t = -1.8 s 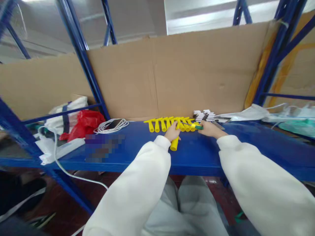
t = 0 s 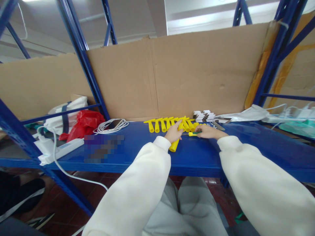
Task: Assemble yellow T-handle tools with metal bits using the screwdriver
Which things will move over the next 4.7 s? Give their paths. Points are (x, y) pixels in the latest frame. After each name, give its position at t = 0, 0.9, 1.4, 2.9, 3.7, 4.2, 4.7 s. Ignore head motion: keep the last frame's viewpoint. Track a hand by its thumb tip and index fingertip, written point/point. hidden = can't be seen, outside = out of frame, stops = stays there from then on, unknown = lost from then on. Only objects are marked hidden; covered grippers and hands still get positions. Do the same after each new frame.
yellow T-shaped scraper handle: (177, 136) (178, 136) (178, 134) (182, 119) (182, 130) stops
left hand: (182, 130)/(182, 120) (188, 131)/(186, 121) (186, 128)/(184, 117) (185, 118)/(191, 107) (180, 132)/(190, 128) stops
right hand: (198, 135)/(194, 134) (191, 124)/(191, 126) (217, 128)/(215, 130) unknown

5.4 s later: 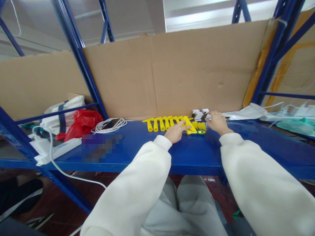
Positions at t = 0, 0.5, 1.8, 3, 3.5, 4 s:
yellow T-shaped scraper handle: (181, 128) (183, 129) (183, 128) (185, 128) (191, 123) (195, 121)
right hand: (206, 118)/(206, 113) (193, 123)/(184, 119) (200, 122)/(205, 119) (189, 127)/(186, 123) (201, 118)/(199, 115) (207, 115)/(206, 113)

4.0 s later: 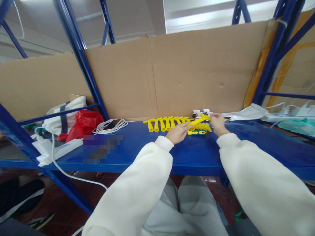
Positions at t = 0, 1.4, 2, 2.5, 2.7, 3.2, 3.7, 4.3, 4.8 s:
yellow T-shaped scraper handle: (195, 122) hidden (145, 124) stops
right hand: (208, 115)/(206, 113) (201, 121)/(200, 120) (201, 123)/(198, 122) (203, 123)/(200, 123) stops

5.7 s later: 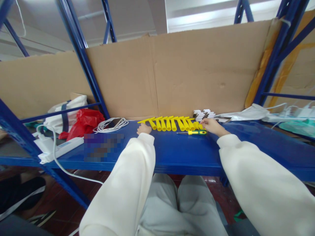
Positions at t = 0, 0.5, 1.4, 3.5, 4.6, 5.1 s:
yellow T-shaped scraper handle: (144, 125) (142, 117) (144, 111) (170, 129) (179, 127) (180, 129)
metal scraper blade: hidden hidden hidden (204, 113) (187, 124) (189, 126)
left hand: (149, 129)/(146, 125) (144, 118)/(141, 114) (148, 112)/(147, 113) (175, 129)/(174, 128) (181, 129)/(179, 128) (183, 130)/(182, 129)
right hand: (203, 125)/(198, 125) (203, 125)/(199, 125) (203, 126)/(198, 125) (206, 116)/(207, 118) (189, 131)/(191, 133) (188, 130)/(191, 132)

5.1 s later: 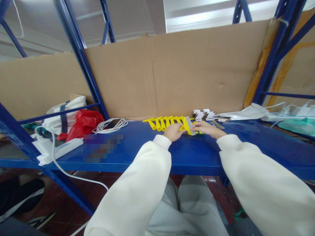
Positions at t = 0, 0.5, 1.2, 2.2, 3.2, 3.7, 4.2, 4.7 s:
yellow blade cover plate: hidden hidden hidden hidden (203, 120) (194, 127) (191, 129) (191, 128)
left hand: (184, 130)/(182, 129) (184, 130)/(183, 127) (183, 130)/(188, 125) (184, 131)/(188, 127) (184, 132)/(188, 127) (185, 133)/(186, 121) stops
right hand: (188, 130)/(191, 131) (187, 131)/(191, 133) (196, 121)/(195, 123) (209, 128)/(210, 124) (202, 116)/(202, 117) (188, 124)/(193, 125) (187, 126)/(191, 128) (192, 121)/(194, 121)

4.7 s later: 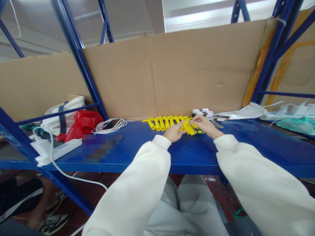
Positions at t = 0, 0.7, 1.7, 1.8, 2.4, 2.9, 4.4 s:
yellow T-shaped scraper handle: (182, 130) (182, 132) (185, 134) (185, 134) (185, 133) (183, 131) (168, 129)
yellow blade cover plate: (190, 127) (189, 130) (192, 133) (192, 133) (193, 133) (190, 128) (167, 113)
left hand: (185, 131)/(186, 121) (185, 132)/(187, 129) (187, 134)/(190, 130) (187, 134)/(190, 130) (187, 134)/(190, 131) (185, 130)/(188, 126) (172, 118)/(169, 118)
right hand: (191, 121)/(192, 121) (210, 127)/(207, 129) (189, 125)/(190, 127) (189, 125)/(190, 127) (190, 126)/(190, 125) (190, 122)/(191, 119) (213, 123)/(214, 125)

